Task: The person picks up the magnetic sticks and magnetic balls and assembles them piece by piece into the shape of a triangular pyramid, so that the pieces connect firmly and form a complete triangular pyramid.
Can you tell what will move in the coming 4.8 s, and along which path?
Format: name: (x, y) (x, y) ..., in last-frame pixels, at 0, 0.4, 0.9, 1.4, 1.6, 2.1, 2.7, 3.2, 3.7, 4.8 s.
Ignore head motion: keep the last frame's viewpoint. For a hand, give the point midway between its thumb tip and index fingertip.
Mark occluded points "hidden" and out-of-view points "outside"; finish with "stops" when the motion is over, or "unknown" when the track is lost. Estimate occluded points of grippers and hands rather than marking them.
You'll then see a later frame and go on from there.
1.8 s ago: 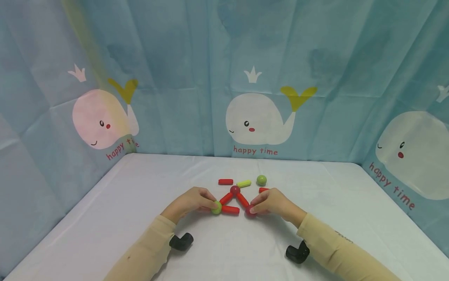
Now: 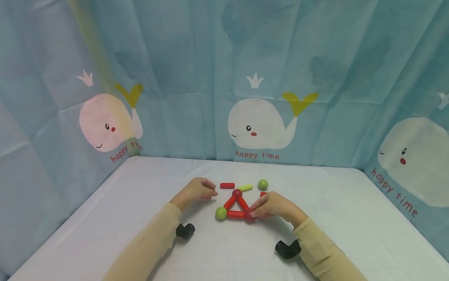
red magnetic stick: (227, 186) (227, 186) (228, 186) (225, 188) (223, 190) (222, 191) (226, 192) (228, 195) (230, 200) (230, 202)
left hand: (212, 193) (217, 184) (223, 184) (219, 189) (217, 191) (215, 194) (219, 195) (221, 198) (225, 203) (219, 206)

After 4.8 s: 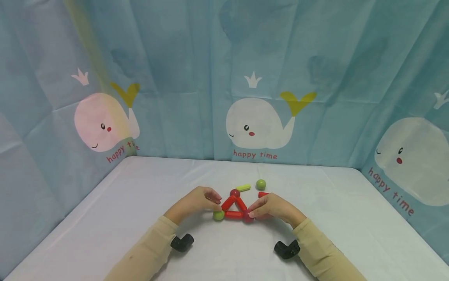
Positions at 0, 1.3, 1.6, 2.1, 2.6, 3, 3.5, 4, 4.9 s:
red magnetic stick: (228, 203) (228, 201) (230, 200) (230, 198) (232, 196) (233, 195) stops
left hand: (217, 207) (213, 206) (214, 204) (215, 199) (220, 194) (218, 196) (222, 217) (218, 211) (218, 211)
right hand: (244, 215) (247, 205) (247, 199) (248, 202) (251, 206) (250, 205) (249, 206) (250, 209) (267, 189)

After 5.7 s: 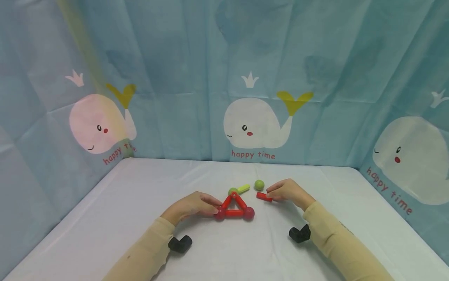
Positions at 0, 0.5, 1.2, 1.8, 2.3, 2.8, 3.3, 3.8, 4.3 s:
red magnetic stick: (265, 197) (263, 196) (255, 196) (247, 198) (243, 200) (242, 202) stops
left hand: (214, 211) (215, 211) (215, 210) (215, 210) (215, 211) (215, 210) (216, 200) (230, 197) (230, 193)
right hand: (263, 196) (260, 197) (252, 198) (244, 199) (240, 201) stops

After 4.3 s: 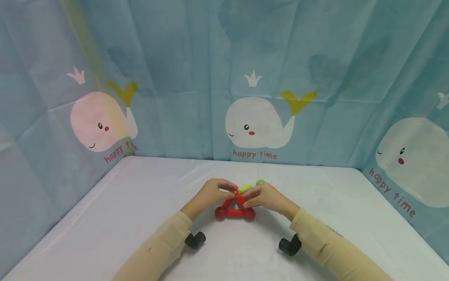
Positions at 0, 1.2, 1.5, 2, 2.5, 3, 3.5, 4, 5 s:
yellow-green magnetic stick: (245, 189) (242, 190) (241, 190) (242, 189) (244, 182) (239, 179) (227, 184) (224, 190) (228, 200)
left hand: (231, 194) (221, 208) (221, 209) (221, 208) (218, 205) (215, 190) (220, 186) (220, 191) (224, 203)
right hand: (239, 202) (235, 192) (236, 193) (236, 191) (236, 178) (233, 175) (223, 178) (223, 182) (235, 196)

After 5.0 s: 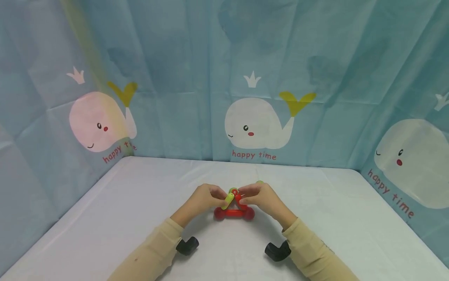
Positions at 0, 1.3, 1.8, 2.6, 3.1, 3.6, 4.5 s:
left hand: (223, 203) (226, 198) (216, 209) stops
right hand: (234, 197) (233, 197) (245, 211) (260, 180) (259, 181) (255, 185) (253, 185)

